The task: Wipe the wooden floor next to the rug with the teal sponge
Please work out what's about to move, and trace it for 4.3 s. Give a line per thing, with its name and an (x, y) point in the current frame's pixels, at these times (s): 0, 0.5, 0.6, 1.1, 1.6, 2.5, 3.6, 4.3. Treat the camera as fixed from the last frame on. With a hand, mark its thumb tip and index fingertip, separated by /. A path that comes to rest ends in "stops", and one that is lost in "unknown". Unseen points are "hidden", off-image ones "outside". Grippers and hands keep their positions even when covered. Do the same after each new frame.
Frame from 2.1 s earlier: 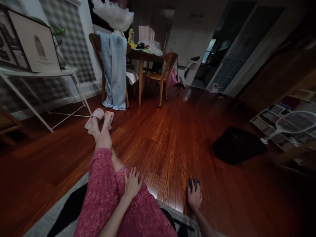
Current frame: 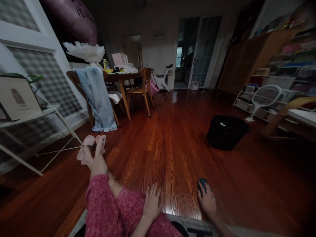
teal sponge: (202, 185) (171, 183) (170, 183) (227, 198) (178, 184) (179, 179) (177, 188) (211, 195)
right hand: (198, 191)/(198, 183) (169, 191)/(167, 184) (170, 190)/(167, 184) (222, 199)/(226, 192) (179, 192)/(175, 183) (176, 184)/(176, 176) (176, 196)/(175, 186) (206, 198)/(208, 190)

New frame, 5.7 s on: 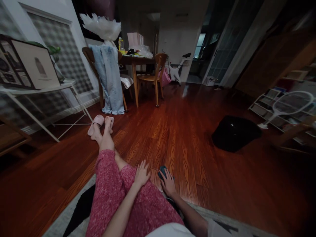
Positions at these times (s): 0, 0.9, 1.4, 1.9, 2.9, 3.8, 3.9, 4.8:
teal sponge: (162, 172) (183, 164) (145, 163) (148, 162) (154, 159) (195, 180) (181, 175) (170, 174)
left hand: (149, 172)/(149, 164) (146, 170)/(145, 163) (147, 171)/(147, 164) (145, 167)/(142, 157) (144, 165)/(142, 158) (141, 166)/(140, 161) (141, 167)/(140, 161) (146, 172)/(145, 163)
right hand: (162, 179)/(160, 172) (178, 163)/(181, 159) (146, 172)/(142, 165) unknown

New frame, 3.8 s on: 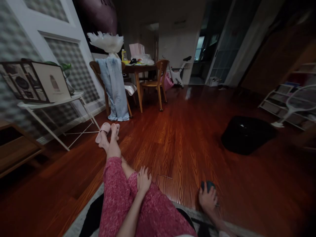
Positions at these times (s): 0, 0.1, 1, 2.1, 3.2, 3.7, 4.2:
teal sponge: (207, 187) (192, 182) (179, 181) (165, 172) (174, 167) (187, 183) (183, 178)
left hand: (149, 173)/(148, 167) (148, 174)/(147, 168) (154, 179)/(152, 170) stops
right hand: (201, 189)/(204, 183) (188, 188)/(188, 181) (178, 188)/(177, 179) (166, 179)/(162, 172) (174, 173)/(171, 167) (188, 191)/(184, 182) (183, 184)/(180, 177)

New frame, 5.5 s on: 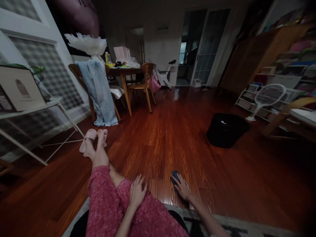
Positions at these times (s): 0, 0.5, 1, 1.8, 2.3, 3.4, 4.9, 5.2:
teal sponge: (175, 177) (173, 183) (168, 167) (166, 168) (168, 190) (167, 180) (179, 190) (178, 169)
right hand: (174, 185)/(172, 177) (170, 190)/(169, 181) (164, 174)/(166, 167) (165, 175)/(164, 168) (167, 199)/(164, 191) (167, 187)/(164, 180) (180, 200)/(176, 191) (177, 175)/(175, 169)

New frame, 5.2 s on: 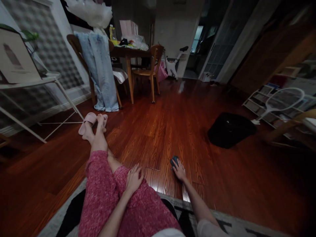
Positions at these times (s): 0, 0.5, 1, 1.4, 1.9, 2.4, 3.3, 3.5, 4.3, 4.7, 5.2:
teal sponge: (175, 161) (168, 176) (165, 159) (166, 180) (165, 157) (175, 182) (171, 175) (171, 171) (164, 177) (160, 156) (159, 179)
right hand: (173, 167)/(172, 161) (167, 184)/(165, 176) (164, 165)/(162, 159) (166, 188)/(163, 180) (164, 163)/(163, 157) (173, 190)/(170, 182) (170, 182)/(168, 174) (169, 176)/(168, 169) (162, 185)/(161, 176) (159, 161)/(158, 155) (158, 187)/(156, 179)

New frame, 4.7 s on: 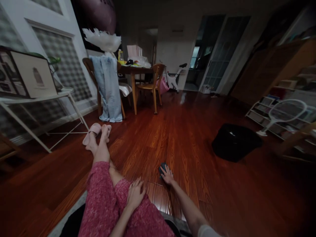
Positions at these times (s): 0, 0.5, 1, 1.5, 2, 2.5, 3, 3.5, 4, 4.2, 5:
teal sponge: (162, 169) (161, 195) (158, 171) (165, 191) (162, 171) (173, 188) (171, 184) (170, 178) (169, 194) stops
right hand: (161, 175)/(160, 167) (161, 205)/(158, 196) (156, 178)/(154, 171) (165, 200)/(162, 191) (161, 178)/(159, 171) (173, 197)/(171, 188) (170, 191)/(168, 183) (169, 187)/(167, 179) (170, 204)/(166, 195) (171, 205)/(168, 195) (168, 207)/(166, 197)

